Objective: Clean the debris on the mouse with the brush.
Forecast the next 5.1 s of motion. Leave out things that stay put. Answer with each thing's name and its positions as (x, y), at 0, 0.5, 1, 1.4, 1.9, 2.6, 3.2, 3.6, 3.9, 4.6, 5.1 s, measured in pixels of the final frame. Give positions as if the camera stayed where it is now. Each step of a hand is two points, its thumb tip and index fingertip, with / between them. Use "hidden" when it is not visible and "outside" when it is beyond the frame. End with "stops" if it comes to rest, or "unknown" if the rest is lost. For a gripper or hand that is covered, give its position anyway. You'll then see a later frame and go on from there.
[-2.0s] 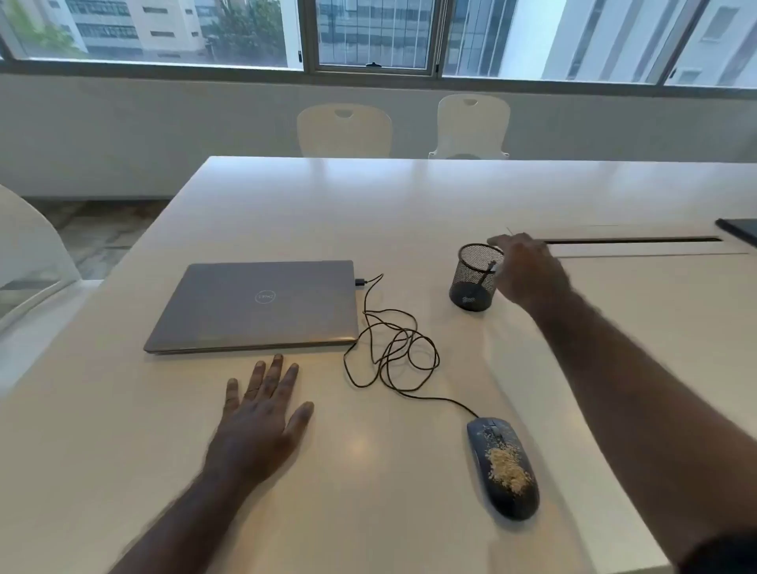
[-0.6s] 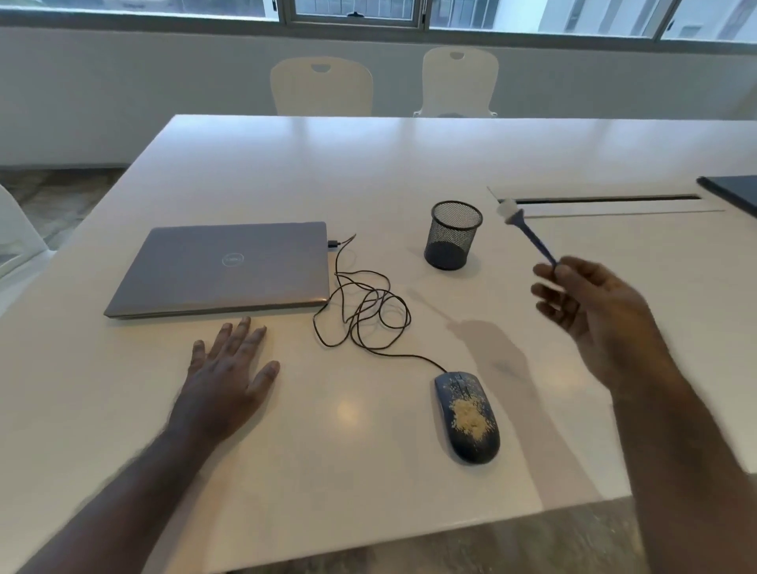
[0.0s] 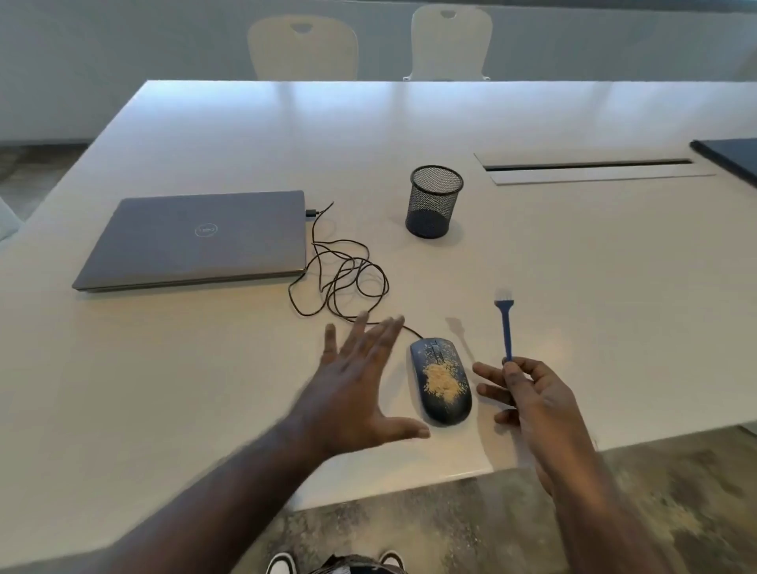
small blue brush: (506, 331) (487, 335) (493, 334) (522, 369) (568, 538) outside outside outside outside (696, 566) (678, 568)
black wired mouse: (440, 380) (442, 381) (448, 384) (436, 425) (437, 530) outside outside outside outside outside outside
left hand: (430, 429)/(396, 311) (457, 431)/(423, 315) (466, 435)/(427, 314) (454, 493)/(417, 346) outside/(426, 429) outside/(491, 500) outside/(529, 484) outside/(555, 484) outside/(562, 480) outside/(566, 476) outside/(569, 471)
right hand: (511, 362)/(500, 362) (496, 362)/(489, 360) (503, 364)/(497, 361) (539, 405)/(529, 396) outside/(616, 571) outside outside outside/(742, 565) outside/(724, 563) outside/(745, 570) outside/(724, 570)

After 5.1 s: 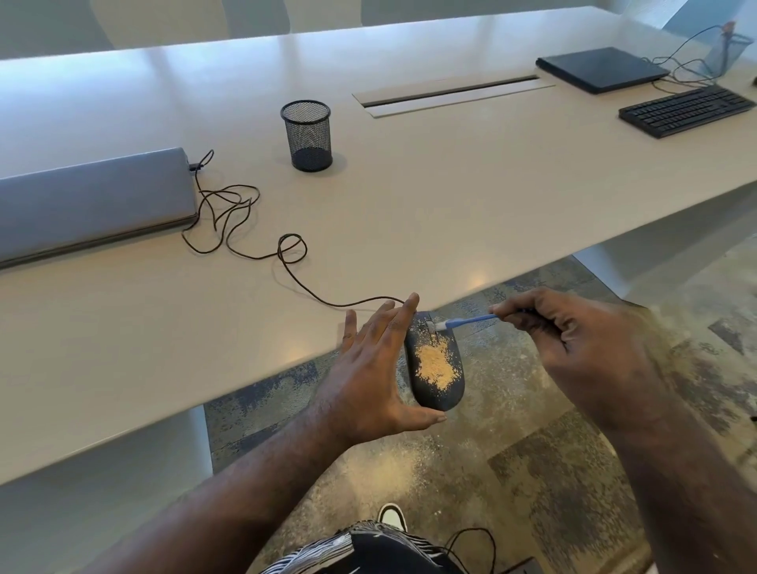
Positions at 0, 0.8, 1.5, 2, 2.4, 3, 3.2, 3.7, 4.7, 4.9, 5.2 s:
small blue brush: (478, 320) (476, 307) (476, 307) (456, 310) (455, 322) (486, 321) (476, 322) (495, 322) (498, 343) (499, 337) (503, 339)
black wired mouse: (435, 362) (435, 362) (436, 360) (443, 362) (444, 364) (439, 355) (438, 353) (431, 346) (432, 340) stops
left hand: (451, 419)/(411, 288) (451, 418)/(412, 286) (454, 418)/(409, 283) (459, 419)/(412, 279) (461, 422)/(417, 282) (458, 412)/(412, 277) (456, 409)/(410, 275) (452, 401)/(405, 270) (451, 393)/(404, 267) stops
right hand: (515, 319)/(497, 305) (510, 310)/(495, 296) (508, 306)/(494, 294) (487, 316)/(466, 302) (487, 323)/(464, 307) (525, 324)/(505, 308) (516, 326)/(494, 311) (529, 323)/(512, 308) (536, 347)/(515, 330) (541, 343)/(518, 326) (544, 348)/(521, 329)

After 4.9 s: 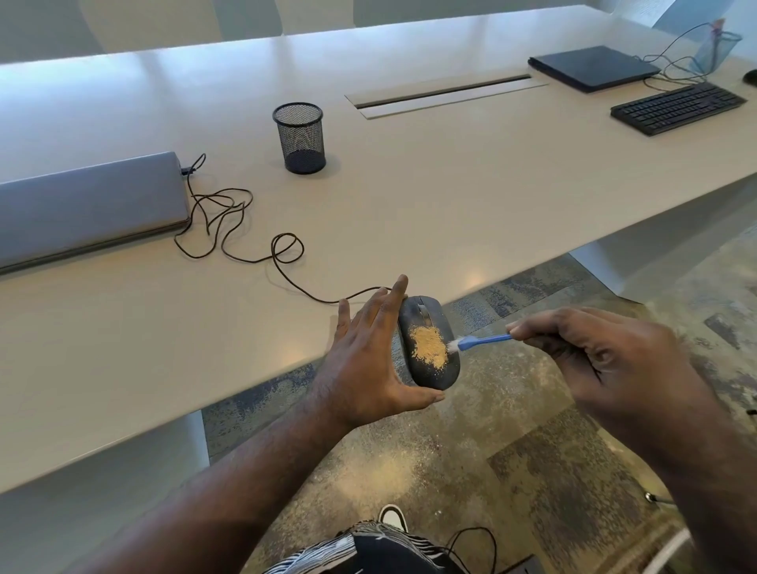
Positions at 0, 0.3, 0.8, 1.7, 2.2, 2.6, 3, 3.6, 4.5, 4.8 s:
small blue brush: (493, 338) (497, 340) (489, 349) (480, 355) (504, 341) (500, 333) (501, 332) (491, 335) (495, 335) (491, 347)
left hand: (449, 395)/(399, 270) (451, 393)/(399, 268) (451, 388)/(399, 266) (454, 385)/(400, 263) (452, 383)/(398, 263) (450, 383)/(397, 264) (450, 384)/(398, 262) (456, 387)/(404, 264) (455, 382)/(402, 262) (453, 378)/(400, 261)
right hand: (535, 344)/(512, 328) (538, 349)/(515, 331) (530, 370)/(506, 344) (521, 365)/(497, 350) (541, 357)/(519, 335) (539, 346)/(518, 324) (537, 341)/(520, 321) (533, 347)/(512, 326) (533, 341)/(515, 326) (530, 355)/(511, 335)

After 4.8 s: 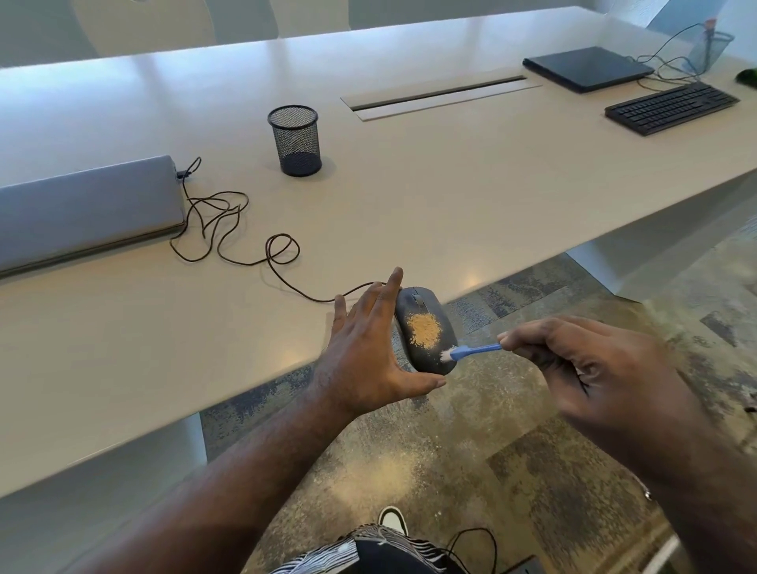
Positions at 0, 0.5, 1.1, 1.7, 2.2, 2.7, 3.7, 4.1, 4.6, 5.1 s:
small blue brush: (485, 348) (487, 348) (494, 351) (470, 344) (478, 339) (473, 343) (492, 345) (502, 336) (492, 326) (481, 334)
right hand: (524, 355)/(505, 336) (531, 362)/(507, 342) (527, 354)/(511, 336) (511, 356)/(486, 335) (521, 347)/(496, 330) (517, 358)/(492, 335) (532, 360)/(508, 336) (541, 344)/(525, 328) (531, 337)/(517, 319) (520, 345)/(502, 326)

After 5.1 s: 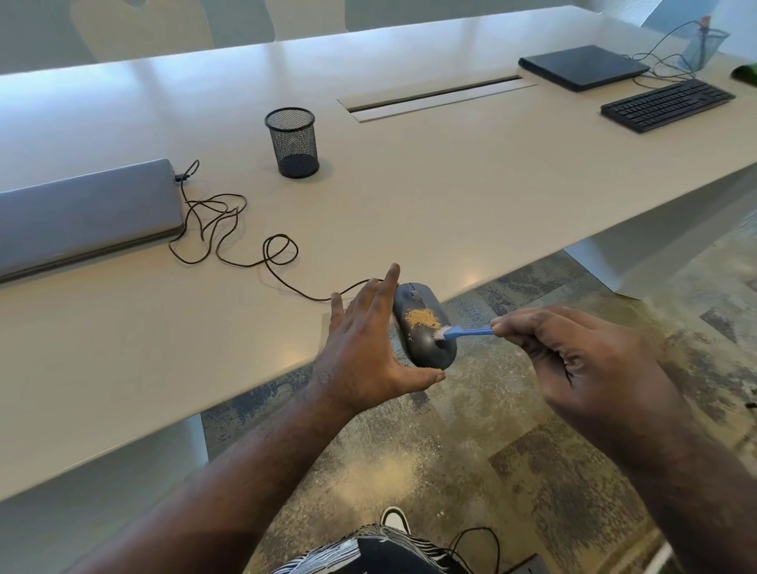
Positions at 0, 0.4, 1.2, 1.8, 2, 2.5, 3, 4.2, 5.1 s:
small blue brush: (478, 331) (446, 325) (480, 338) (470, 315) (476, 326) (480, 323) (484, 318) (475, 309) (470, 317)
right hand: (516, 341)/(498, 323) (485, 344)/(461, 319) (521, 348)/(494, 328) (508, 326)/(489, 307) (514, 330)/(491, 311) (520, 325)/(497, 308) (527, 326)/(504, 307) (511, 313)/(494, 296) (505, 318)/(487, 302)

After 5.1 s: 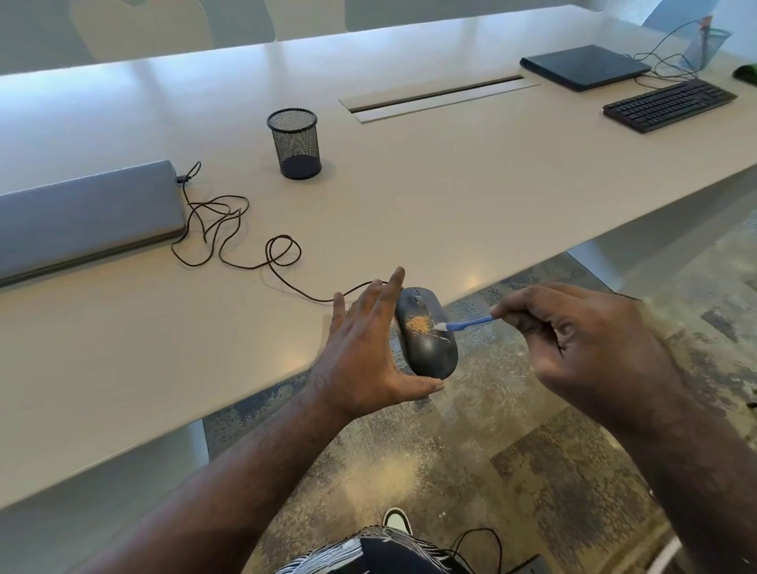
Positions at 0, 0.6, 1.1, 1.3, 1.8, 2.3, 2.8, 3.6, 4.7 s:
small blue brush: (478, 321) (485, 315) (472, 308) (488, 326) (493, 333) (486, 329) (464, 323) (480, 329) (473, 348)
right hand: (513, 323)/(495, 306) (518, 311)/(499, 299) (511, 313)/(489, 300) (528, 324)/(505, 306) (531, 333)/(509, 316) (530, 337)/(507, 317) (506, 332)/(483, 313) (528, 332)/(497, 318) (513, 345)/(488, 333)

